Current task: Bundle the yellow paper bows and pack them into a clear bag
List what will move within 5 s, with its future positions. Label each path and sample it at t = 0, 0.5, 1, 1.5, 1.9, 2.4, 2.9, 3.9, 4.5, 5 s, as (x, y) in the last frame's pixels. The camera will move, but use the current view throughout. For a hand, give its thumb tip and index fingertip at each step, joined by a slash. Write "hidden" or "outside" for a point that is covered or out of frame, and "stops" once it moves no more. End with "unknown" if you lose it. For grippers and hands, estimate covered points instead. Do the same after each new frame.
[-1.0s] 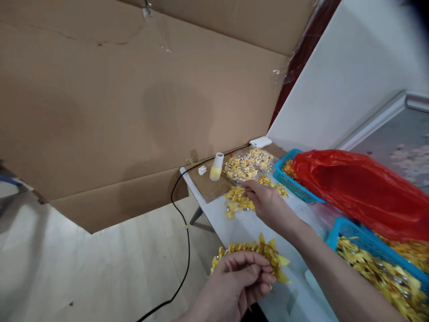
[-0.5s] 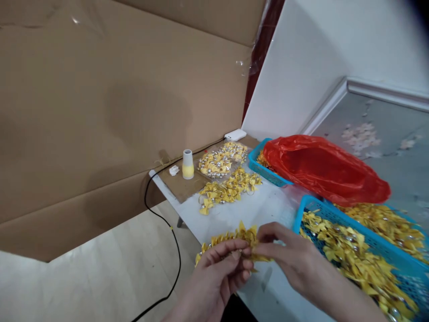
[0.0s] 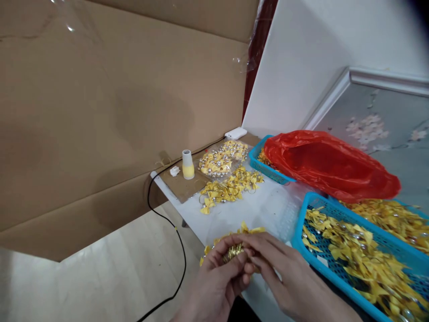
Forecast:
bundle of yellow paper bows: (235, 243) (233, 262) (231, 252) (228, 247) (233, 252) (231, 259) (230, 246) (238, 249) (225, 245) (236, 242)
yellow paper bow with ring: (206, 207) (206, 207) (253, 211) (248, 244) hidden hidden hidden hidden hidden hidden
yellow paper bow with ring: hidden hidden hidden hidden hidden (205, 206) (267, 218) hidden hidden hidden
yellow paper bow with ring: hidden hidden hidden hidden hidden hidden hidden hidden (235, 210) (262, 235)
left hand: (249, 253)/(246, 242) (236, 266)/(236, 268) (236, 259)/(237, 257) (245, 258)/(245, 246) (241, 256)/(238, 244) (228, 263)/(226, 245) (231, 254)/(234, 248) (240, 256)/(236, 242) (228, 251)/(228, 246) (235, 249)/(238, 241)
right hand: (260, 258)/(235, 242) (217, 209)/(219, 206) (267, 211)/(252, 215) (259, 265)/(243, 277) (253, 248)/(243, 251) (200, 200)/(199, 199) (273, 215)/(259, 218) (239, 203)/(232, 203) (240, 200)/(235, 203) (271, 226)/(252, 228)

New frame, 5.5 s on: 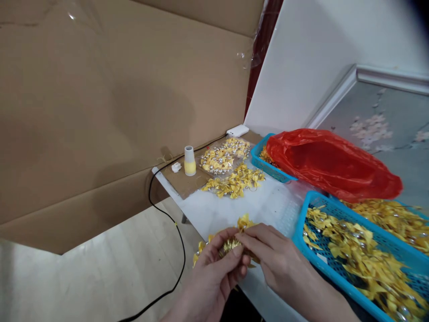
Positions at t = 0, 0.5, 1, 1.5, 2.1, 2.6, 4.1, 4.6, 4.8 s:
bundle of yellow paper bows: (229, 240) (224, 239) (229, 242) (217, 244) (225, 234) (225, 235) (228, 238) (226, 245) (234, 244)
yellow paper bow with ring: hidden hidden hidden (221, 196) (243, 240) hidden hidden hidden hidden
left hand: (240, 246)/(239, 233) (237, 248)/(236, 231) (223, 249)/(224, 231) (215, 251)/(220, 242) (229, 244)/(233, 230) (235, 243)/(236, 229) (234, 248)/(239, 234) (242, 255)/(244, 250) (233, 250)/(235, 237)
right hand: (257, 249)/(232, 238) (249, 256)/(224, 237) (231, 217)/(224, 216) (226, 190)/(219, 193) (255, 234)/(233, 233) (250, 239)/(232, 231) (254, 254)/(234, 252) (251, 263)/(224, 248) (251, 227)/(241, 219)

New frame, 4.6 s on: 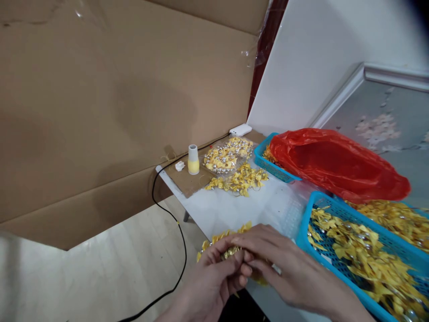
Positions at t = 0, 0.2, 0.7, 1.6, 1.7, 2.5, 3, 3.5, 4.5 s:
bundle of yellow paper bows: (231, 243) (238, 242) (225, 238) (241, 236) (243, 236) (238, 233) (241, 239) (240, 245) (220, 237)
left hand: (247, 254)/(249, 248) (238, 249)/(239, 235) (223, 246)/(225, 237) (240, 246)/(244, 234) (242, 246)/(246, 235) (246, 244)/(246, 232) (245, 249)/(244, 234) (246, 252)/(241, 230) (227, 249)/(231, 238)
right hand: (256, 261)/(229, 246) (256, 226)/(245, 218) (232, 197)/(234, 197) (276, 229)/(273, 237) (282, 227)/(279, 232) (263, 257)/(245, 258) (271, 233)/(264, 227) (271, 226)/(259, 224) (253, 204)/(254, 210)

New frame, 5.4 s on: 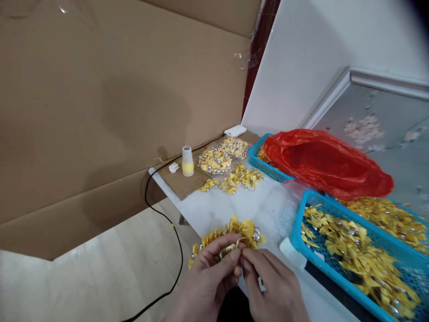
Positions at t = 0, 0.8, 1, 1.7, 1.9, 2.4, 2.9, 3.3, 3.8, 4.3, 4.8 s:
bundle of yellow paper bows: (229, 236) (227, 235) (228, 235) (215, 239) (218, 237) (223, 235) (226, 243) (232, 252) (233, 258) (210, 240) (209, 231)
yellow paper bow with ring: hidden hidden hidden hidden (237, 182) (265, 220) hidden hidden hidden hidden hidden
yellow paper bow with ring: hidden hidden hidden (232, 196) (232, 196) (232, 196) (232, 196) (232, 196) (232, 196) (233, 197) (250, 237)
left hand: (239, 250)/(238, 239) (228, 245)/(226, 230) (229, 245)/(229, 235) (219, 246)/(219, 240) (221, 246)/(222, 241) (227, 244)/(230, 237) (243, 253)/(248, 249) (251, 262)/(246, 253) (237, 261)/(236, 236) (217, 249)/(219, 242) (215, 241)/(220, 230)
right hand: (247, 260)/(235, 258) (255, 251)/(246, 245) (260, 256)/(250, 251) (226, 183)/(228, 180) (237, 176)/(239, 183) (279, 214)/(271, 214) (245, 257)/(233, 255) (252, 265)/(230, 250) (246, 252)/(228, 245) (236, 206)/(231, 200) (247, 210)/(246, 218)

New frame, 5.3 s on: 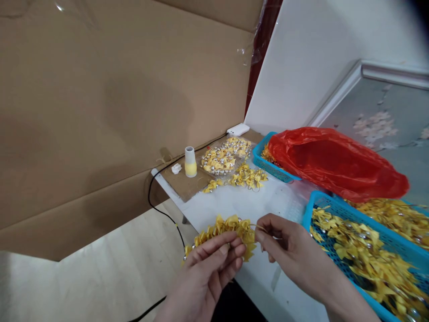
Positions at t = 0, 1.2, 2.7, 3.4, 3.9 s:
bundle of yellow paper bows: (225, 234) (218, 237) (189, 248) (191, 249) (195, 253)
left hand: (230, 245)/(235, 234) (228, 250)/(229, 238) (206, 253)/(210, 239) (198, 249)/(204, 239) (194, 256)/(196, 246)
right hand: (255, 231)/(257, 241) (232, 267)/(226, 252) (219, 265)/(216, 267) (210, 253)/(208, 255) (205, 187)/(208, 184)

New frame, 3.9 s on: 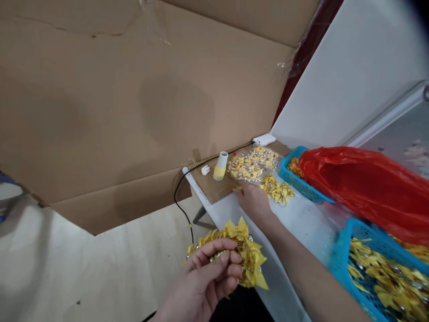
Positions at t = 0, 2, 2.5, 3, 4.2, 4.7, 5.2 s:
bundle of yellow paper bows: (233, 250) hidden hidden (265, 232) (308, 242) hidden hidden
yellow paper bow with ring: hidden (274, 183) (292, 196) (317, 215) hidden hidden hidden
right hand: (234, 189)/(236, 186) (279, 204)/(272, 198) (247, 184)/(251, 181) (317, 210)/(311, 221) (314, 276)/(306, 283) (279, 203)/(277, 198) (312, 211)/(301, 209)

